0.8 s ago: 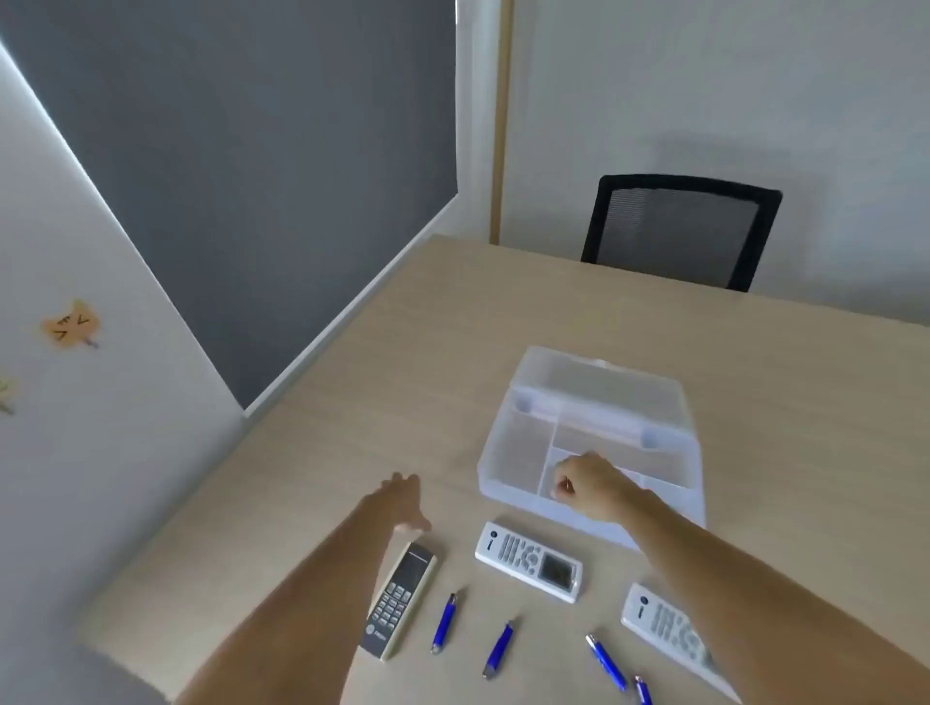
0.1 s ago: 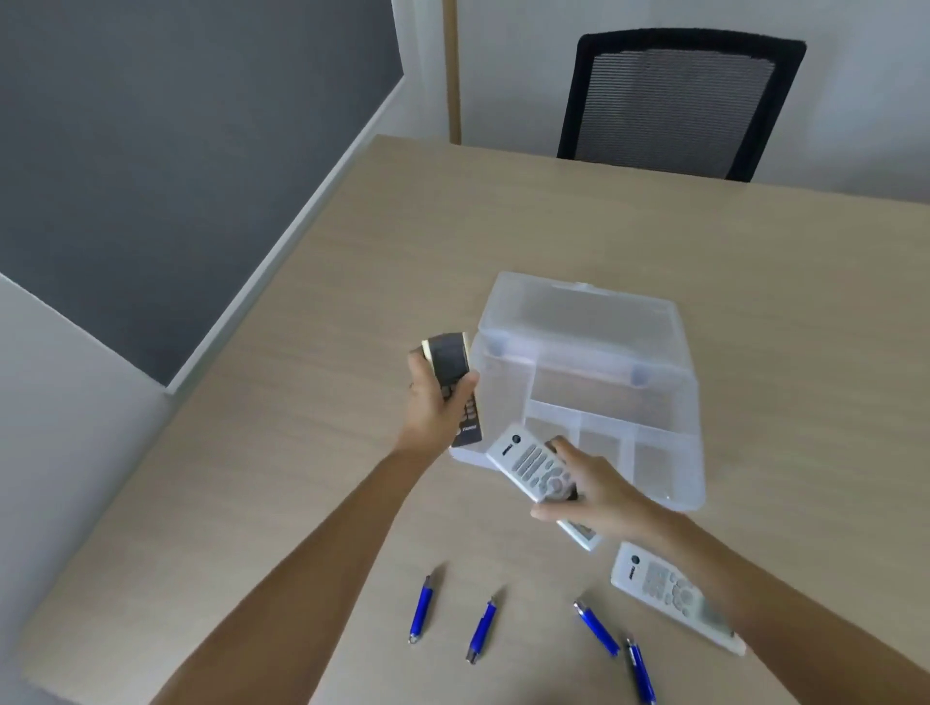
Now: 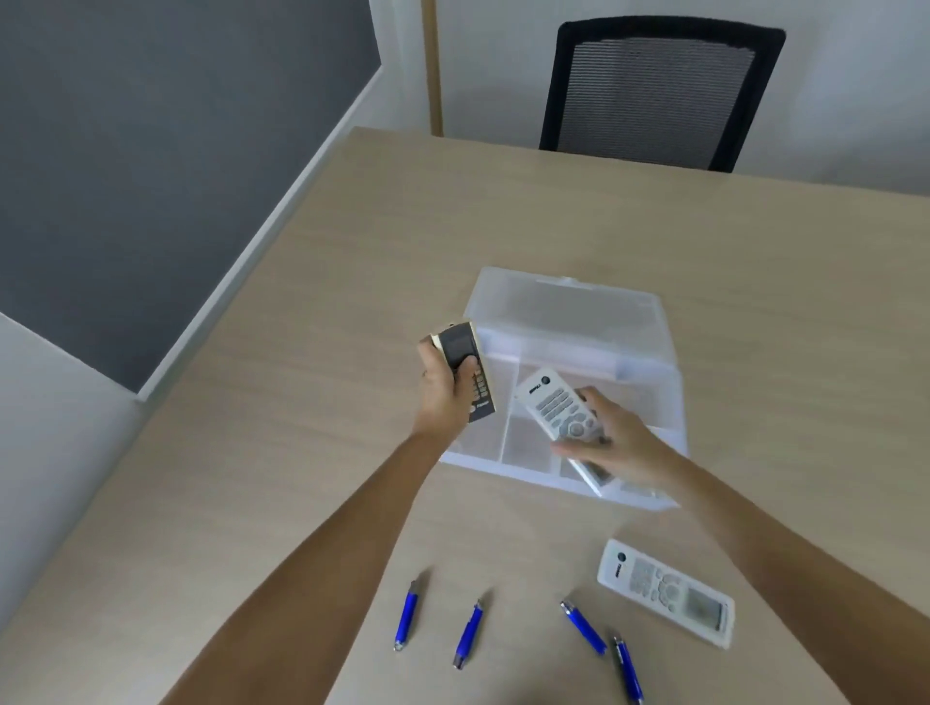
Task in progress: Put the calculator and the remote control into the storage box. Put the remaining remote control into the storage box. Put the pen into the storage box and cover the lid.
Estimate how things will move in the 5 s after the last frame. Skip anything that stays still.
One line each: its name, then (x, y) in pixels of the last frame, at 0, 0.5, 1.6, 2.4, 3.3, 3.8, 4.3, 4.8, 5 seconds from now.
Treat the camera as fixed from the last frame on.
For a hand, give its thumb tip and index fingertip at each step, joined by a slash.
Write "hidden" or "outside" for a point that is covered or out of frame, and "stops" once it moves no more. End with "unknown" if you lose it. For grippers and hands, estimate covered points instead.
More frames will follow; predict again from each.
dark calculator with cream edges: (465, 372) (488, 414) stops
white remote control: (567, 429) (564, 393) (568, 399) (568, 399) hidden hidden hidden hidden hidden
white remote control: (666, 593) (666, 593) (671, 598) (733, 400) (567, 388) stops
white remote control with large display: hidden hidden outside (589, 367) hidden hidden hidden hidden hidden
blue pen: (469, 634) (469, 634) (469, 634) (469, 634) (469, 634) (469, 634) (469, 634) (472, 605) hidden
blue pen: (583, 627) (583, 627) (583, 627) (583, 627) (583, 627) (583, 627) (583, 627) (573, 607) hidden
blue pen: (628, 670) (628, 670) (628, 670) (628, 670) (628, 670) (628, 670) (635, 661) (572, 621) hidden
left hand: (466, 362)/(449, 350) (478, 395)/(472, 387) outside (597, 372)/(605, 347) (448, 380)/(437, 349) (452, 384)/(435, 364) (404, 602)/(394, 591) (455, 631)/(457, 590) (475, 556)/(472, 558)
right hand: (555, 448)/(562, 410) (567, 391)/(561, 378) (669, 639)/(688, 589) (724, 414)/(727, 383) (558, 397)/(561, 370) (537, 402)/(545, 361) (629, 676)/(639, 665) (591, 626)/(587, 611) (590, 604)/(595, 593)

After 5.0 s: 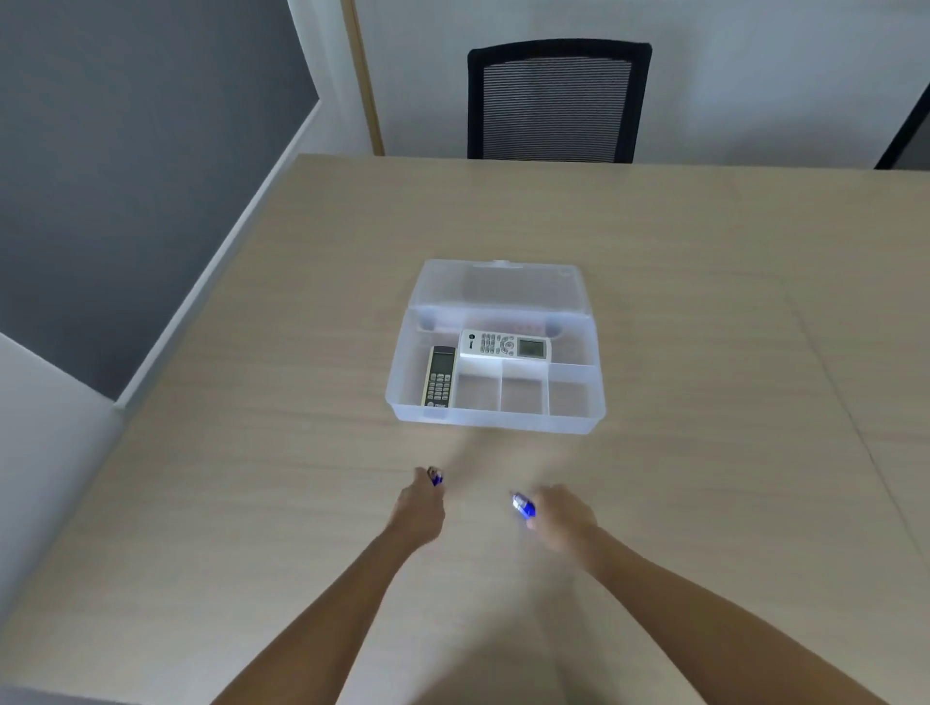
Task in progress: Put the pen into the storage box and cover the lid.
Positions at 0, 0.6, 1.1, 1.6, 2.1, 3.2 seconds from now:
clear plastic storage box with hinged lid: (497, 347) (497, 347) (497, 347) (497, 347) (501, 341) (496, 366)
left hand: (435, 486)/(432, 489) (483, 413)/(475, 390) (577, 402)/(580, 399) (518, 387)/(490, 357) (458, 407)/(383, 366) (435, 404)/(394, 369)
right hand: (535, 512)/(541, 507) (560, 406)/(559, 404) (595, 363)/(605, 364) (578, 345)/(592, 335) (562, 323)/(567, 313) (551, 412)/(586, 386)

